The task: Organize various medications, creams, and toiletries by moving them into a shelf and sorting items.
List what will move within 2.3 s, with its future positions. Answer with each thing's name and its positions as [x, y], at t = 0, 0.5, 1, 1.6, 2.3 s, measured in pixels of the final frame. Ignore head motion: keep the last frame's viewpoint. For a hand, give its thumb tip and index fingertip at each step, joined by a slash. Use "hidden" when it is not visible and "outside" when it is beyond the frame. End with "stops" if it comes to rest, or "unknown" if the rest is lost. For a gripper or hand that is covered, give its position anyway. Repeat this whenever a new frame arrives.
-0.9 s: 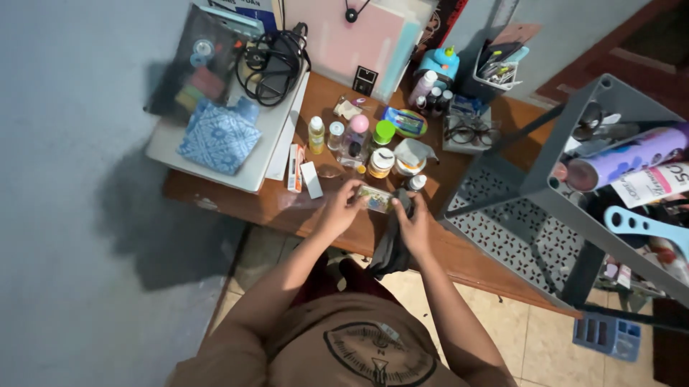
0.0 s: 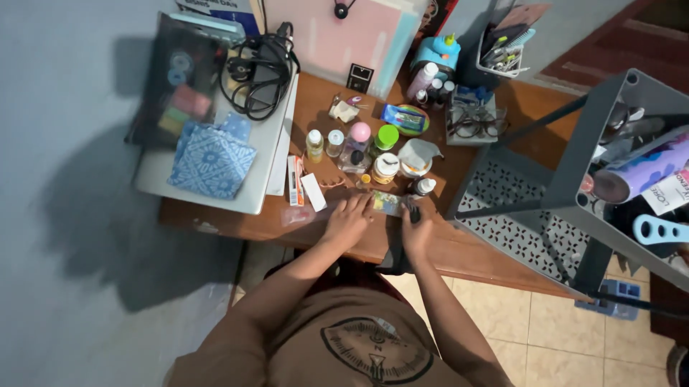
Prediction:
small yellow-green printed packet: [385, 203] [384, 205] [393, 215] [391, 220] hidden
dark grey cloth: [397, 245] [397, 247] [393, 247] [394, 259] [390, 251]
left hand: [371, 221]/[371, 198] [374, 220]/[373, 204] [377, 232]/[375, 200] [380, 236]/[370, 196] [382, 236]/[376, 201]
right hand: [405, 205]/[411, 201] [398, 219]/[400, 205] [388, 240]/[380, 222] [387, 245]/[378, 229] [391, 232]/[388, 210]

